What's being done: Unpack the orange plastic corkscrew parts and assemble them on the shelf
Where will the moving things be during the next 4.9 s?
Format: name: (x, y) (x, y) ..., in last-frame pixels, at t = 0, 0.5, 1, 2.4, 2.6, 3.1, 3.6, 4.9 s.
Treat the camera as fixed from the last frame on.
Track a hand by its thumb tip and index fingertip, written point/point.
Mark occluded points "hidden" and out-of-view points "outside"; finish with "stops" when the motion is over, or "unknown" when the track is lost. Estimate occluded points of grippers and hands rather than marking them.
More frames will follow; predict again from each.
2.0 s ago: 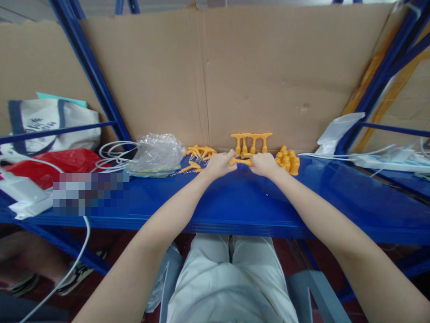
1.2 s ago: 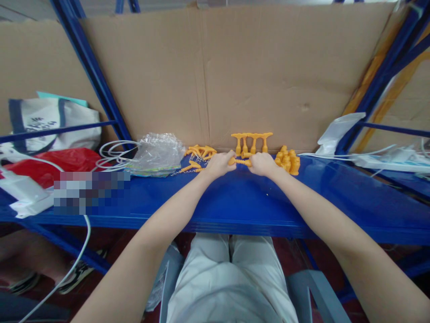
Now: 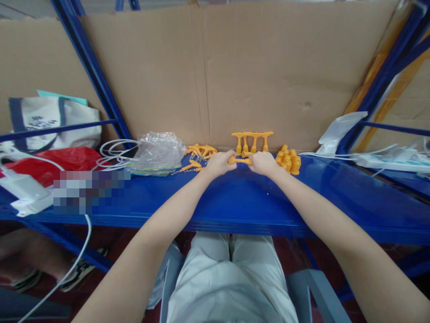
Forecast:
orange corkscrew with sleeve: (241, 161) (241, 160) (242, 159) (253, 149) (257, 149) (270, 138) (269, 140) (272, 144)
left hand: (232, 163)/(234, 157) (231, 164)/(234, 158) (233, 162)/(235, 157) (229, 156)/(230, 143) (229, 157)/(231, 145) (230, 159)/(233, 153) (231, 160)/(234, 156) (233, 163)/(236, 160)
right hand: (249, 162)/(252, 161) (248, 161)/(250, 159) (250, 161)/(253, 161) (251, 149)/(251, 152) (251, 147)/(253, 149) (265, 138)/(263, 135) (270, 141)/(266, 138) (273, 147)/(273, 148)

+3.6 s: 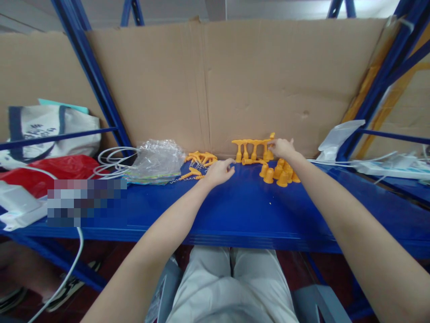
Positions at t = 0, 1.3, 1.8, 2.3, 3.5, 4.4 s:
orange corkscrew T-handle: (200, 177) (200, 177) (223, 172) (224, 171) (230, 167) (231, 167)
left hand: (232, 168)/(235, 163) (234, 171)/(237, 167) (221, 171)/(222, 171) (225, 174)/(224, 172) (227, 161)/(226, 152) (229, 168)/(229, 169)
right hand: (270, 148)/(266, 145) (273, 153)/(273, 154) unknown

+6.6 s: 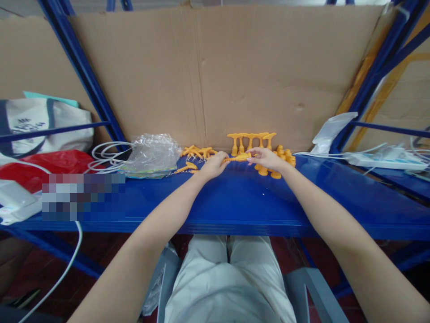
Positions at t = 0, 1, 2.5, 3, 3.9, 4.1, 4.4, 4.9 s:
orange corkscrew T-handle: (228, 160) (227, 158) (228, 159) (229, 162) (261, 121) (276, 107) (287, 97) (252, 113)
orange bell-shaped corkscrew sleeve: (242, 157) (241, 157) (242, 157) (241, 162) (259, 140) (264, 128) (275, 123) (241, 131)
right hand: (246, 159)/(246, 155) (244, 154)/(249, 163) (246, 148)/(247, 158) (238, 163)/(235, 160) (256, 132)/(259, 134) (264, 118)/(268, 118) (274, 104)/(277, 104) (245, 125)/(242, 120)

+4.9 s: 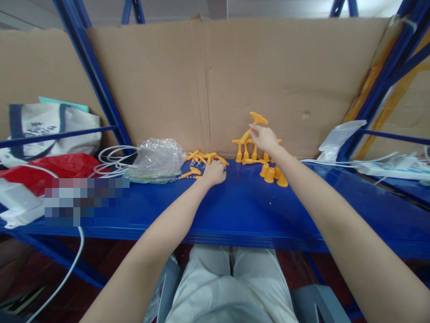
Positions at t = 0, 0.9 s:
orange corkscrew T-handle: (258, 119) (239, 143)
orange bell-shaped corkscrew sleeve: (246, 137) (239, 155)
right hand: (250, 131)/(248, 126) (234, 156)/(229, 151)

